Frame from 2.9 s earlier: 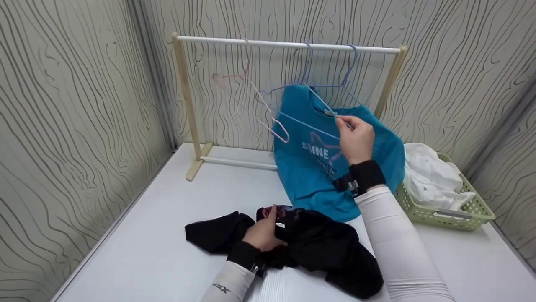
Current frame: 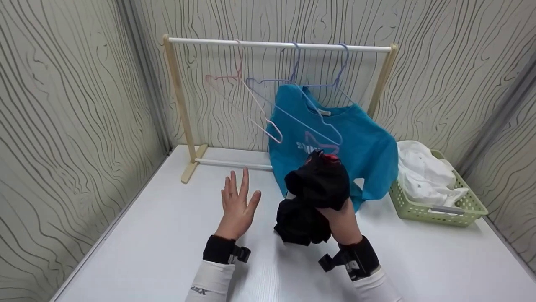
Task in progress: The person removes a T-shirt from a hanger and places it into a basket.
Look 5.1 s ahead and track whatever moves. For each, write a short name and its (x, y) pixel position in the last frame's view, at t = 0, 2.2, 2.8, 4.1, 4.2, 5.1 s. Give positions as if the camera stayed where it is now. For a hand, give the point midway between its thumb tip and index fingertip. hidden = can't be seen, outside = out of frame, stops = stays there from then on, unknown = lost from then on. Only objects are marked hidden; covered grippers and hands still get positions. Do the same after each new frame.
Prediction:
black garment with red print: (313, 197) hidden (443, 182) stops
teal T-shirt: (331, 141) (331, 141) (331, 141) (331, 141) (331, 141) (318, 154)
left hand: (260, 189) (255, 205) (257, 208) (260, 210) stops

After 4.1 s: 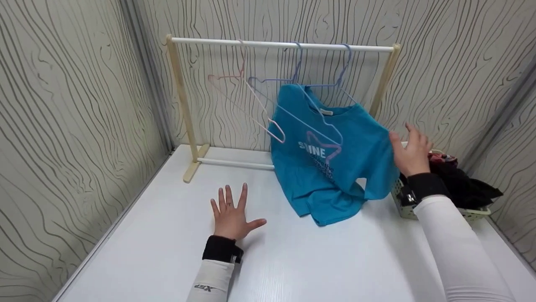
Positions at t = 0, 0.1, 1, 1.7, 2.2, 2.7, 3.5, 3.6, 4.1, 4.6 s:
teal T-shirt: (328, 157) (328, 157) (322, 152) (327, 172) (343, 194) (365, 206) (362, 219) (354, 221) (302, 229) (298, 237)
blue wire hanger: (339, 102) (339, 102) (338, 97) (343, 129) (349, 156) (363, 161) (348, 174) (340, 175) (292, 188) (308, 197)
right hand: (407, 136) (397, 133) (372, 143) (380, 178) (402, 204) (426, 214) (427, 224) (419, 224) (376, 220) (347, 202)

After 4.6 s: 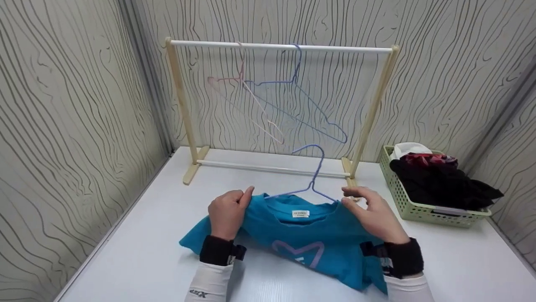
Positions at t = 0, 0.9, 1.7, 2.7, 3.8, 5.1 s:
blue wire hanger: (307, 199) (325, 204) (412, 173) (393, 181) (314, 216) (302, 191)
left hand: (254, 207) (246, 203) (250, 209) (248, 211) (284, 218) (254, 201)
right hand: (347, 203) (339, 209) (426, 191) (419, 189) (328, 213) (379, 206)

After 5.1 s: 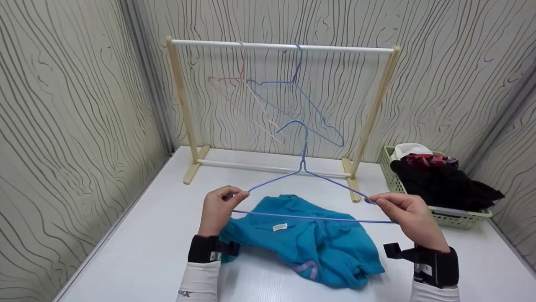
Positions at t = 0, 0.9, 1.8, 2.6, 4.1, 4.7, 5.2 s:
teal T-shirt: (303, 239) (302, 238) (307, 244) (302, 242) (295, 221) (292, 218) (329, 193)
blue wire hanger: (302, 191) (334, 157) (351, 143) (394, 128) (341, 108) stops
left hand: (254, 200) (302, 227) (307, 255) (292, 233) (280, 208) (290, 209) (287, 198)
right hand: (380, 207) (403, 194) (413, 187) (442, 184) (366, 158) (291, 215) (330, 197)

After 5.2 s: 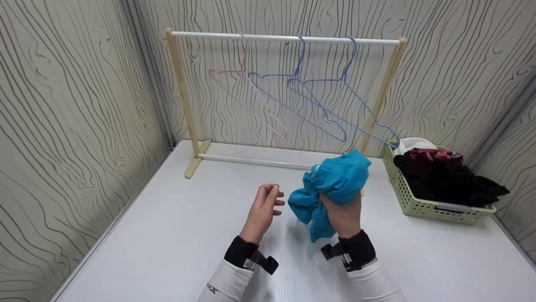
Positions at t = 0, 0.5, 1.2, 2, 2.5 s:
teal T-shirt: (331, 189) (313, 195) (345, 184) (442, 158) hidden
left hand: (288, 193) (296, 196) (288, 194) (267, 194) (269, 195)
right hand: (332, 192) (318, 197) (350, 187) (447, 156) unknown

